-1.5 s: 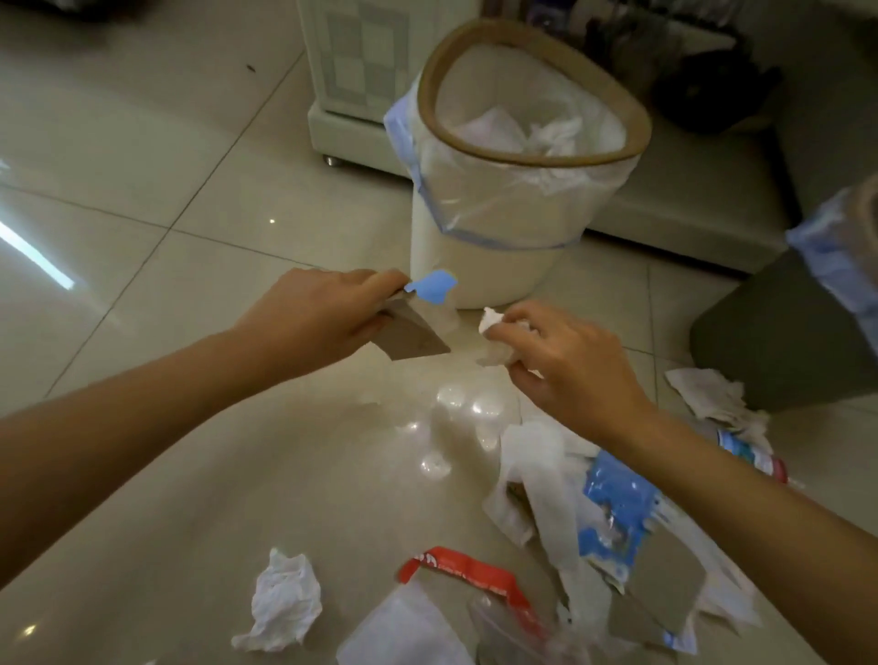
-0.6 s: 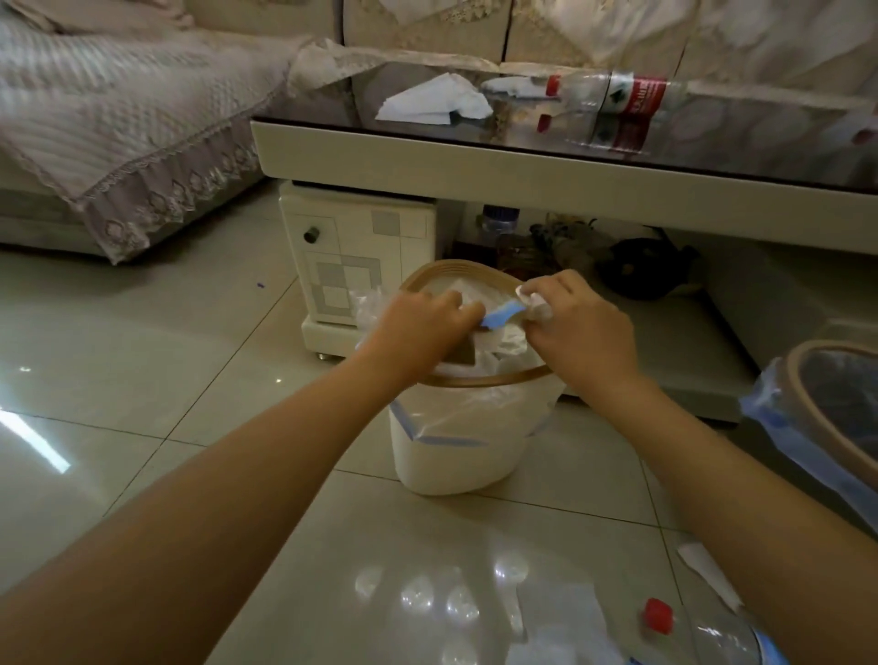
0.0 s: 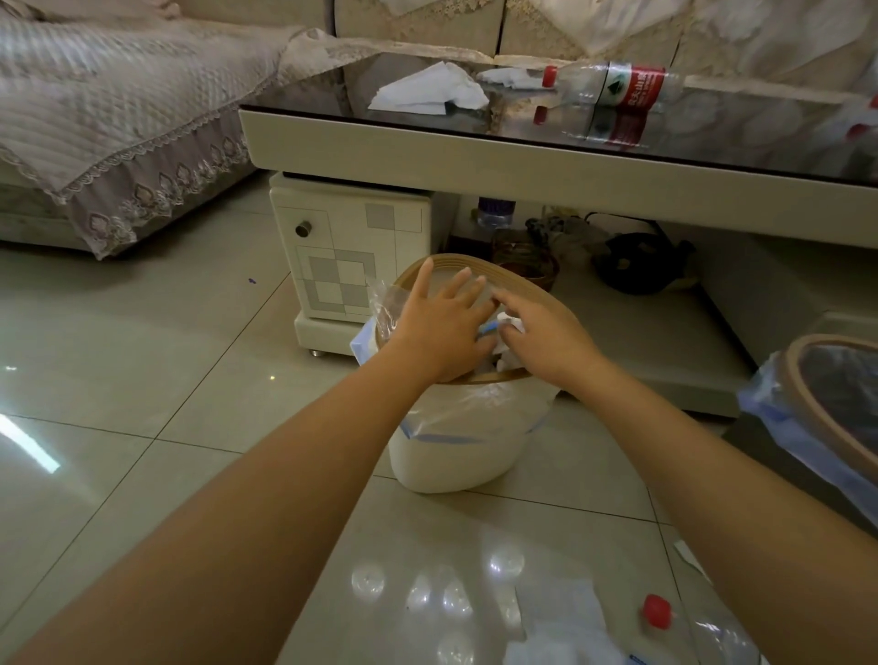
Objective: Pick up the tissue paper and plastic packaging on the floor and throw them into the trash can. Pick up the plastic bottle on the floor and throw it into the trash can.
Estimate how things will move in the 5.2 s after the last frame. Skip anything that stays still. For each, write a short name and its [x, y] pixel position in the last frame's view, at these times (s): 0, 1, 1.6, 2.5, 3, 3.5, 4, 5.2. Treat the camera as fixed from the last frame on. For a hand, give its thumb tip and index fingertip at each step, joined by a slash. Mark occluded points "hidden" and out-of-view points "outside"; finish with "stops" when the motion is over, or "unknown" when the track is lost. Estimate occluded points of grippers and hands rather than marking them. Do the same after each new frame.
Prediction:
blue and brown cardboard scrap: [486, 333] [487, 358] [487, 358] [487, 358] [487, 358] [487, 358] hidden hidden
small crumpled white tissue: [509, 333] [516, 352] [516, 352] [516, 352] [516, 352] [516, 352] hidden hidden
large crumpled white tissue: [560, 614] [560, 614] [560, 614] [533, 661] [534, 648] [491, 531] [457, 328] [446, 326]
blue plastic package: outside outside outside outside outside [621, 661] [558, 401] [490, 346]
left hand: [501, 330]/[500, 286] [554, 640]/[546, 551] outside/[592, 614] outside/[551, 619] [519, 657]/[540, 626] [483, 557]/[491, 507] [454, 331]/[445, 289] [486, 338]/[467, 270]
right hand: [502, 321]/[491, 283] outside/[584, 606] outside outside/[624, 638] outside [621, 623]/[643, 553] [569, 381]/[602, 340] [530, 331]/[547, 278]

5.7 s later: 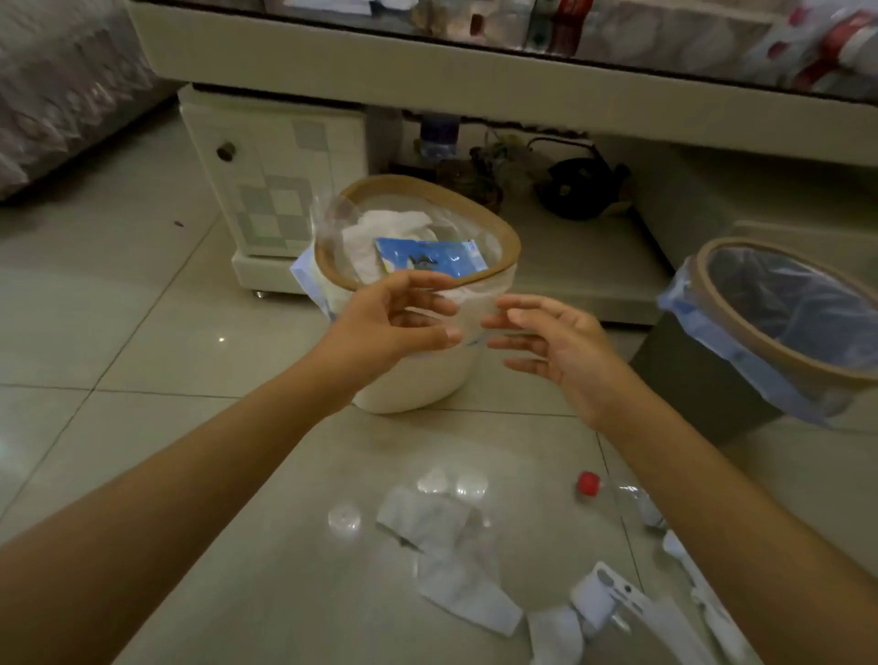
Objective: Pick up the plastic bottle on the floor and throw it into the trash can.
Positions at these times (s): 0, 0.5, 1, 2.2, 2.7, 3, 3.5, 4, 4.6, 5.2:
brown cardboard piece with tissue: outside outside outside [569, 553] [526, 499] [510, 441] [476, 276] [410, 223] [399, 259] hidden
printed cardboard packaging with tissue: [634, 606] [634, 606] [634, 606] [621, 630] [637, 601] [641, 484] [570, 321] [462, 182] [422, 256] [429, 253]
left hand: [456, 341]/[452, 288] [557, 548]/[558, 494] outside/[636, 579] [538, 520]/[538, 519] [493, 461]/[493, 462] [481, 399]/[480, 382] [472, 264]/[474, 233] [414, 229]/[410, 212] [426, 265]/[410, 273] [423, 273]/[396, 208]
right hand: [511, 312]/[494, 302] [624, 532]/[609, 515] outside/[660, 609] [570, 607]/[603, 533] [603, 579]/[613, 540] [607, 468]/[608, 411] [553, 331]/[557, 278] [492, 222]/[486, 195] [427, 259]/[405, 263] [443, 260]/[448, 233]

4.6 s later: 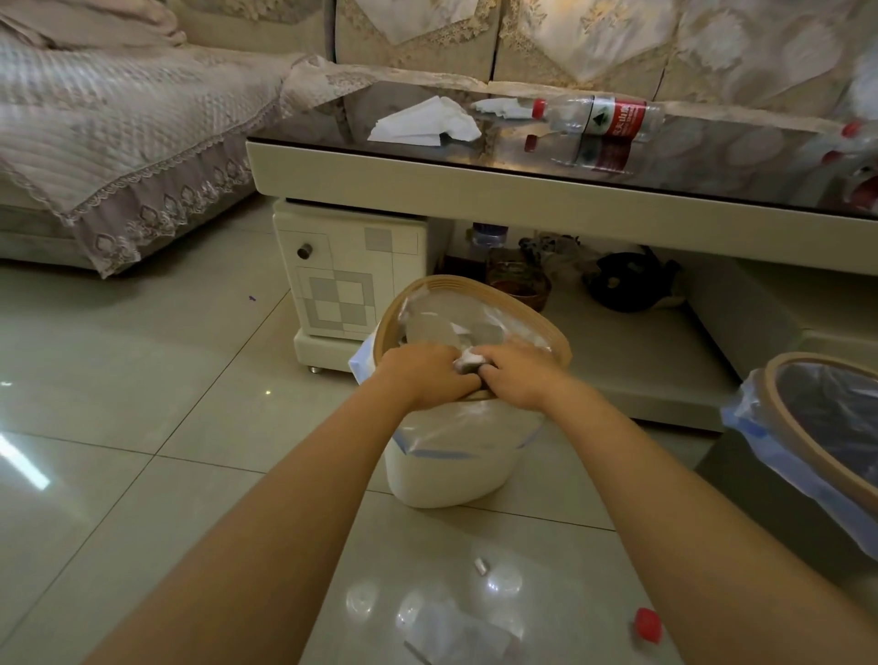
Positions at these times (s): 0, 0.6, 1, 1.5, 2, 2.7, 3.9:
long white tissue sheet: [460, 636] [460, 636] [460, 636] [460, 636] outside [440, 637] [541, 612]
crumpled white tissue wad: outside outside outside outside outside [510, 617] [587, 571]
left hand: [477, 370]/[460, 373] [476, 387]/[454, 321] [494, 584]/[480, 496] outside/[468, 623] outside/[510, 646] [436, 645]/[439, 613] [522, 619]/[538, 597]
right hand: [478, 362]/[456, 362] [496, 374]/[502, 344] [539, 579]/[534, 503] outside outside [523, 642]/[502, 602] [603, 583]/[579, 556]

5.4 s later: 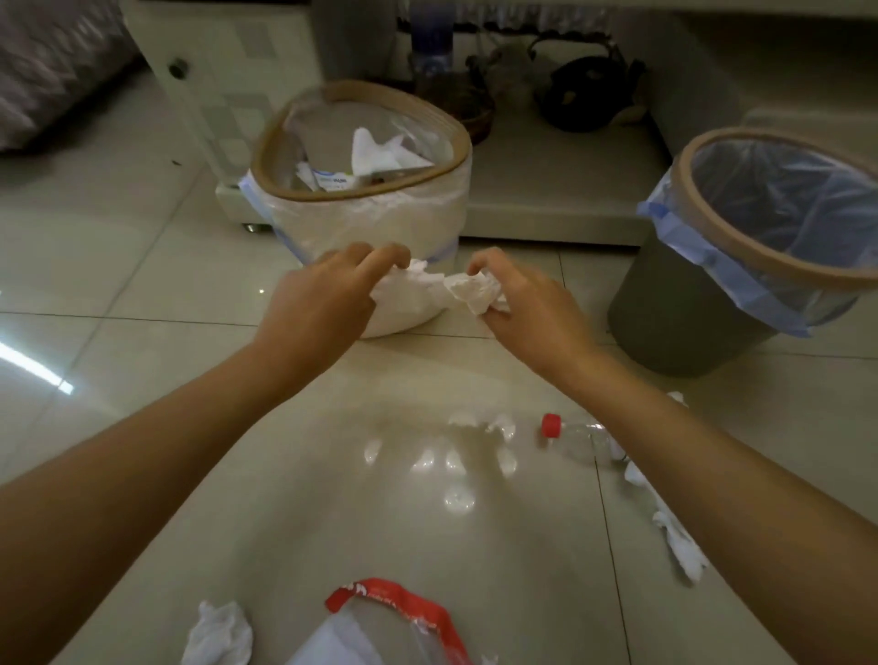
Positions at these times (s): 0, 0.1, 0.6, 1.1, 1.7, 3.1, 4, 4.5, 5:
long white tissue sheet: [406, 285] [381, 239] [331, 80] [311, 155] [348, 165] hidden hidden hidden hidden
crumpled white tissue wad: [473, 291] [448, 240] [362, 31] [353, 155] [377, 151] hidden hidden hidden hidden
red-capped plastic bottle: [590, 437] [590, 437] [590, 437] [590, 437] [590, 437] [590, 437] [598, 394] [650, 301] [824, 85]
white-capped clear plastic bottle: [706, 495] [706, 495] [706, 495] [706, 495] [706, 495] [706, 495] [689, 448] [798, 342] outside
left hand: [370, 297]/[399, 261] [332, 248]/[359, 225] [317, 140]/[326, 87] [369, 173]/[359, 199] [369, 171]/[346, 133] [588, 461]/[611, 409] [613, 411]/[613, 362] [720, 281]/[680, 226] outside
right hand: [475, 303]/[472, 273] [450, 248]/[452, 228] [384, 60]/[395, 40] [359, 146]/[364, 154] [361, 128]/[385, 93] [654, 530]/[645, 464] [681, 473]/[690, 410] [740, 321]/[804, 243] outside

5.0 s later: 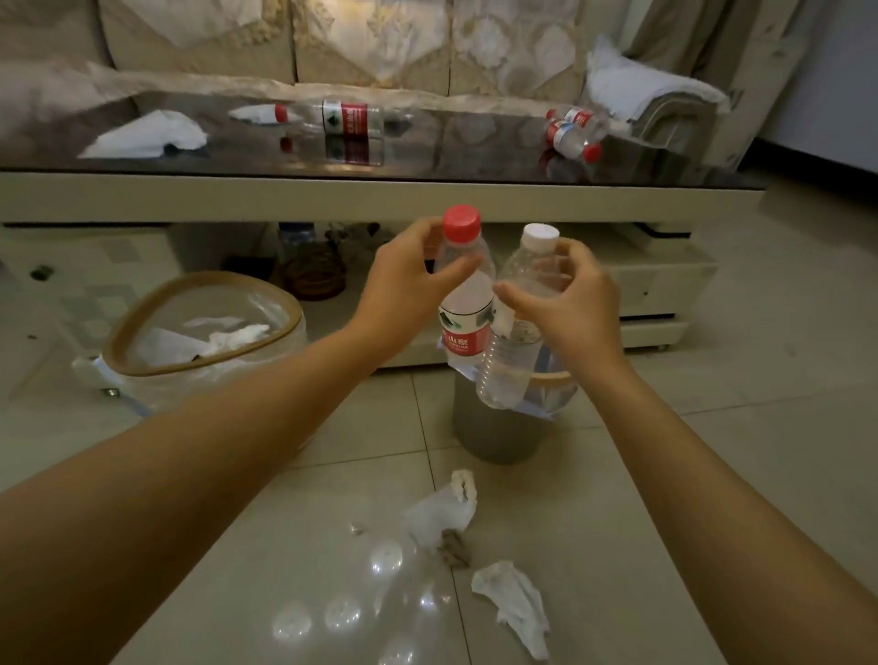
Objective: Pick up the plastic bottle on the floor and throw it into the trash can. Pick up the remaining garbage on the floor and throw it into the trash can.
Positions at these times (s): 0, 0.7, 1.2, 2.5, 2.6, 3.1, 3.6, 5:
red-capped plastic bottle: [465, 288] [492, 330] [472, 340] [472, 340] [472, 340] [472, 340] [472, 340] hidden
white-capped clear plastic bottle: [520, 318] [539, 330] [532, 360] hidden hidden hidden hidden hidden
crumpled stained tissue: [444, 514] [444, 514] [444, 514] [466, 501] [466, 505] [445, 542] [327, 519] [140, 327]
elongated crumpled white tissue: [514, 603] [514, 603] [514, 603] [514, 603] [514, 603] [498, 637] [368, 546] [194, 343]
left hand: [479, 257]/[462, 224] [507, 325]/[495, 303] [509, 377]/[499, 343] [456, 537]/[471, 482] [457, 533]/[469, 485] [444, 547]/[446, 525] [329, 528]/[334, 508] [148, 353]/[160, 320]
right hand: [497, 284]/[537, 241] [517, 333]/[543, 308] [513, 365]/[531, 331] [498, 593]/[480, 533] [505, 611]/[478, 539] [500, 627]/[477, 604] [371, 540]/[359, 518] [218, 337]/[195, 323]

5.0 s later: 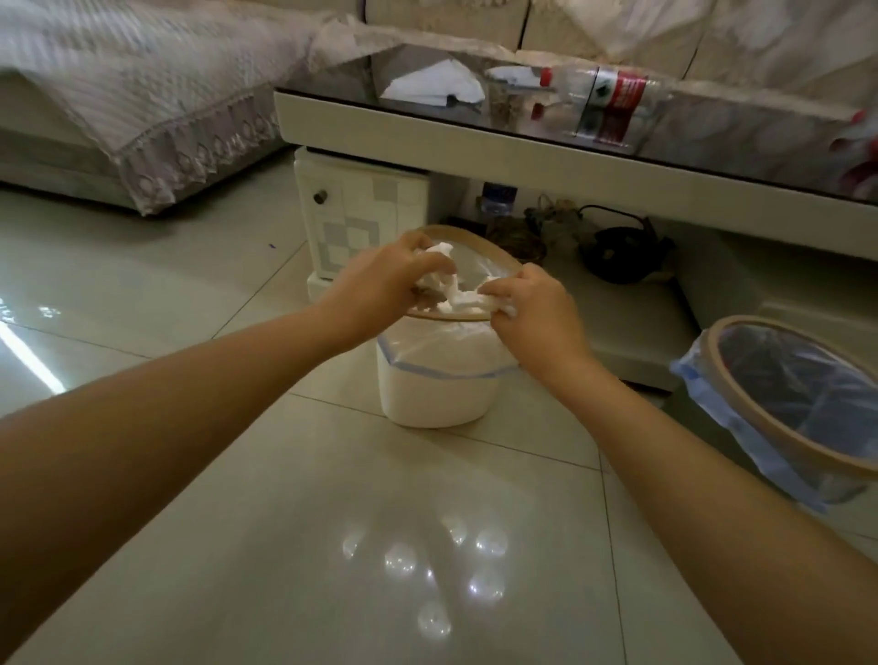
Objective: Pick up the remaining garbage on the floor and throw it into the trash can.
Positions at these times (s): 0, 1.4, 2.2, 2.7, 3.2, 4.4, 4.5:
crumpled stained tissue: [438, 271] [434, 270] [401, 302] hidden hidden hidden hidden
elongated crumpled white tissue: [476, 300] hidden [444, 311] hidden hidden hidden hidden
left hand: [435, 298]/[451, 269] [462, 290]/[459, 264] [362, 465]/[356, 378] [294, 659]/[283, 550] outside/[367, 661] outside outside
right hand: [500, 301]/[479, 280] [440, 303]/[453, 273] [386, 445]/[391, 398] [337, 632]/[338, 563] outside outside outside

